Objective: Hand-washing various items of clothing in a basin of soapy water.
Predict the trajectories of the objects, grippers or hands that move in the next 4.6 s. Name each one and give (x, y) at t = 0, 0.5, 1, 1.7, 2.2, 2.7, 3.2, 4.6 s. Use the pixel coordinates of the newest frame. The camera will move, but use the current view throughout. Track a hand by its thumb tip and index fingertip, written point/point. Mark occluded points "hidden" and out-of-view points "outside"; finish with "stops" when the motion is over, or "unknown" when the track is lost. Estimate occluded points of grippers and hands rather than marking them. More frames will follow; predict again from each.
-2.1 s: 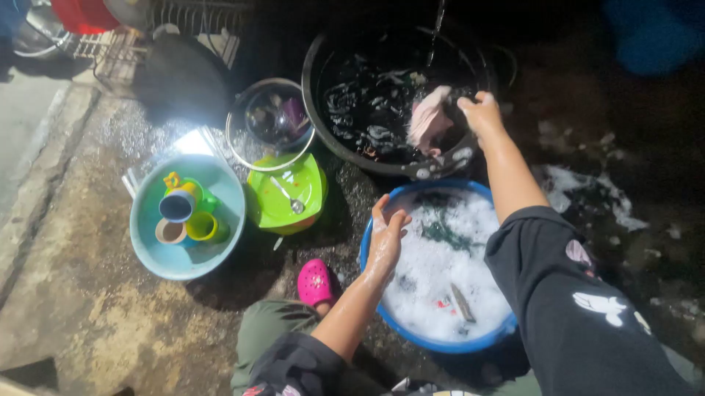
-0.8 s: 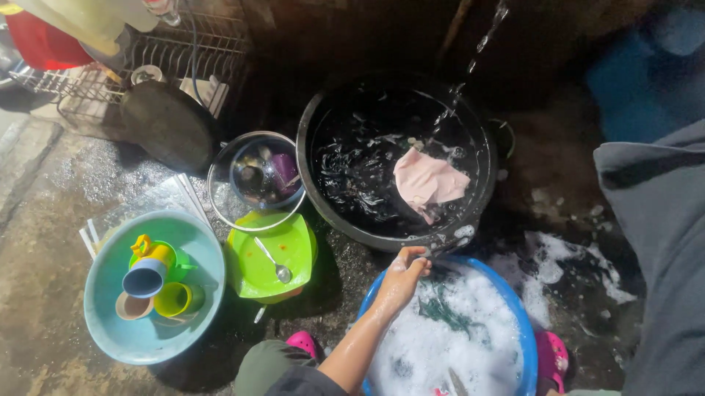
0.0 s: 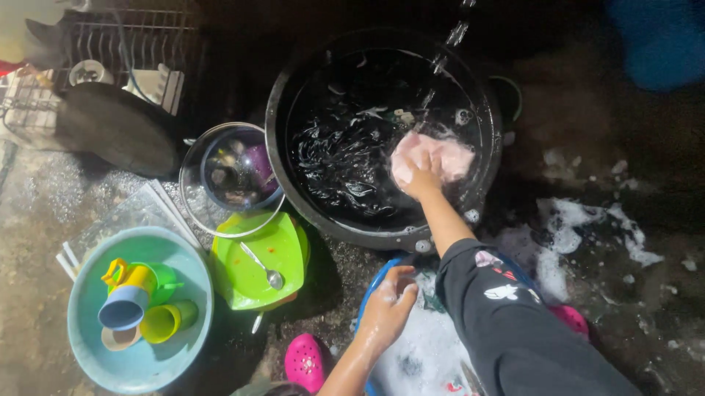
pale pink cloth: (433, 158) (377, 150) (348, 160) stops
white scrub brush: (471, 379) (471, 379) (471, 379) (505, 392) outside (553, 357) outside outside
black T-shirt with red and yellow print: hidden hidden hidden hidden (447, 340) (428, 320) (441, 301) (469, 324)
left hand: (416, 288)/(413, 271) (398, 273)/(392, 257) (426, 272)/(419, 254) (390, 352)/(382, 317) (428, 344)/(413, 305) (419, 316)/(408, 290) (426, 271)/(430, 267) (371, 325)/(362, 313)
right hand: (396, 183)/(404, 156) (377, 174)/(381, 166) (481, 232)/(476, 224) (427, 353)/(442, 330) (474, 331)/(470, 308) (503, 295)/(502, 270) (504, 329)/(505, 310) (592, 247)/(596, 238)

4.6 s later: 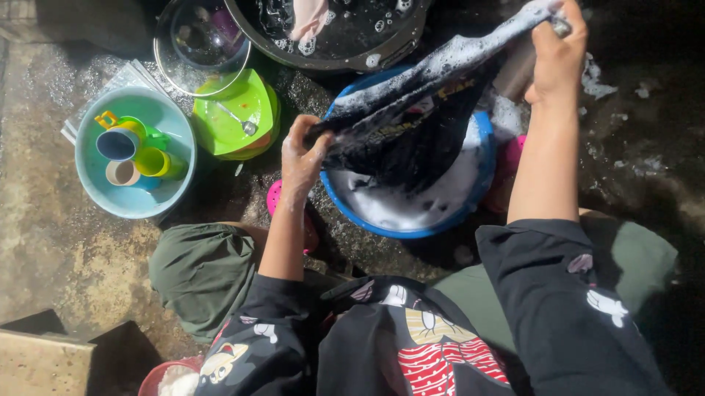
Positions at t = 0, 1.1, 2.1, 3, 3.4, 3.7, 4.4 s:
white scrub brush: (560, 26) (484, 169) (402, 173) (492, 129) (451, 141) (471, 138) (465, 141)
black T-shirt with red and yellow print: (419, 123) (402, 146) (431, 162) (430, 164) (429, 157) (428, 163) (415, 173)
left hand: (331, 135)/(323, 127) (359, 187)/(365, 191) (394, 192)/(385, 180) (389, 203)/(383, 197) (418, 155)/(418, 154) (390, 183)/(393, 193) (349, 197)/(354, 205)
right hand: (536, 25)/(538, 11) (470, 168)/(489, 161) (402, 154)/(401, 139) (467, 122)/(476, 114) (441, 135)/(448, 124) (451, 135)/(455, 125) (442, 136)/(448, 129)

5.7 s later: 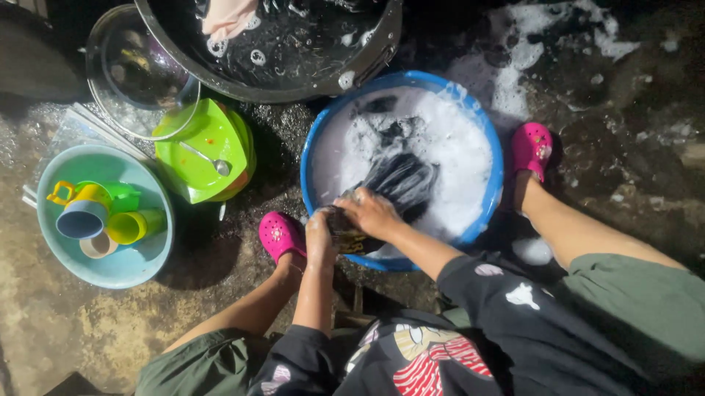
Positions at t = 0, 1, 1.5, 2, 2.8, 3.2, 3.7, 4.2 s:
white scrub brush: (361, 209) (450, 177) (408, 180) (488, 85) (421, 202) (473, 90) (353, 206) (426, 154)
black T-shirt with red and yellow print: (388, 192) (365, 170) (381, 130) (359, 180) (370, 155) (396, 149) (378, 151) (372, 171)
left hand: (320, 208)/(332, 204) (390, 162)/(385, 162) (309, 86)/(331, 98) (194, 209)/(175, 199) (385, 161)/(369, 161) (342, 165)/(361, 160) (333, 202)/(345, 195) (328, 210)/(344, 201)
right hand: (358, 187)/(364, 172) (443, 159)/(445, 155) (405, 169)/(398, 148) (502, 48)/(473, 35) (408, 195)/(417, 182) (457, 96)/(460, 65) (341, 200)/(339, 180) (397, 148)/(402, 146)

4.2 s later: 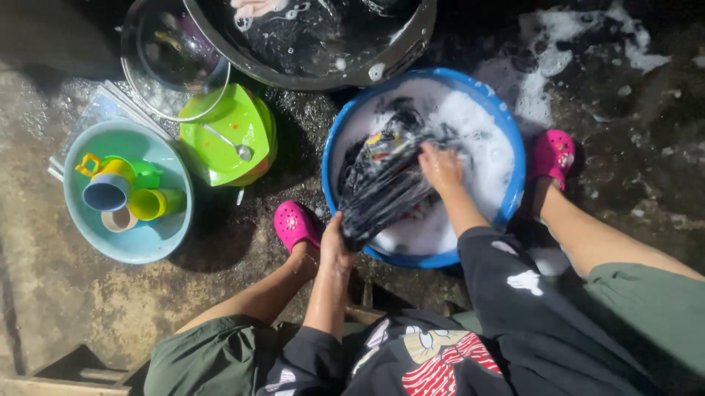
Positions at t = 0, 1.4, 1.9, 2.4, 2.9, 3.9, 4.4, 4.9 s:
white scrub brush: (444, 163) (361, 202) (383, 196) (383, 195) (415, 189) (652, 40) (466, 187) (419, 188)
black T-shirt with red and yellow print: (388, 176) (385, 163) (397, 165) (411, 164) (399, 174) (450, 91) (405, 154) (394, 172)
left hand: (340, 211)/(357, 204) (314, 197)/(325, 187) (338, 223)/(348, 207) (363, 224)/(373, 224) (327, 217)/(344, 211) (345, 68)/(340, 46) (355, 207)/(370, 198) (325, 217)/(345, 207)
right hand: (414, 155)/(420, 153) (358, 186)/(363, 172) (367, 192)/(372, 176) (367, 191)/(369, 174) (399, 184)/(406, 188) outside/(704, 2) (454, 182)/(458, 165) (403, 189)/(402, 179)

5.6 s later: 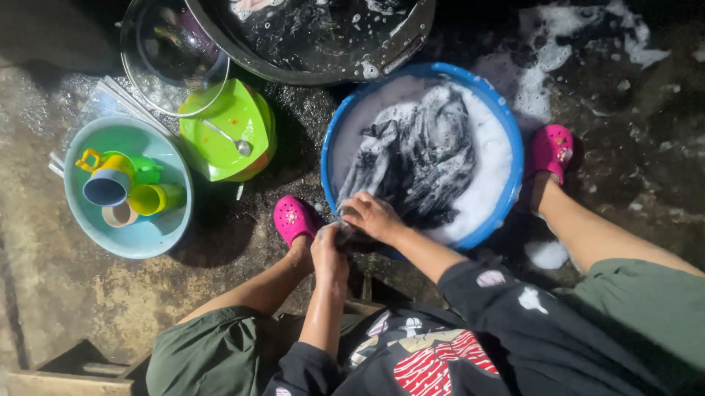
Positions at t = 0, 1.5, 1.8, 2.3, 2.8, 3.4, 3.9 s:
white scrub brush: (361, 216) outside (426, 228) (425, 158) (415, 160) (392, 212) (429, 159)
black T-shirt with red and yellow print: (410, 160) (518, 136) (403, 133) (403, 143) (412, 149) (404, 147) (406, 154)
left hand: (332, 226)/(338, 223) (418, 50)/(415, 10) (340, 171)/(334, 152) (335, 198)/(328, 193) (394, 192)/(370, 167) (333, 205)/(337, 206) (322, 211)/(337, 206)
right hand: (359, 196)/(363, 185) outside (413, 225)/(397, 202) (405, 152)/(428, 123) (387, 141)/(391, 135) (374, 212)/(382, 177) (410, 148)/(422, 137)

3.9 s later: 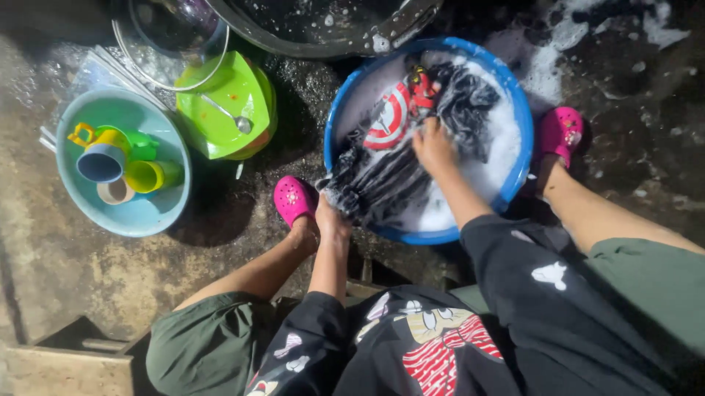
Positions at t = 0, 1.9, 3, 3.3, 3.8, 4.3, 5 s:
white scrub brush: (433, 143) hidden (473, 140) (410, 175) (444, 137) (451, 129) (470, 167)
black T-shirt with red and yellow print: (410, 137) (442, 105) (430, 149) (426, 141) (419, 154) (414, 149) (420, 135)
left hand: (325, 193)/(340, 188) (336, 187)/(336, 186) (306, 199)/(323, 190) (296, 192)/(313, 186) (298, 196)/(315, 189) (310, 184)/(325, 185) (350, 168)/(340, 136)

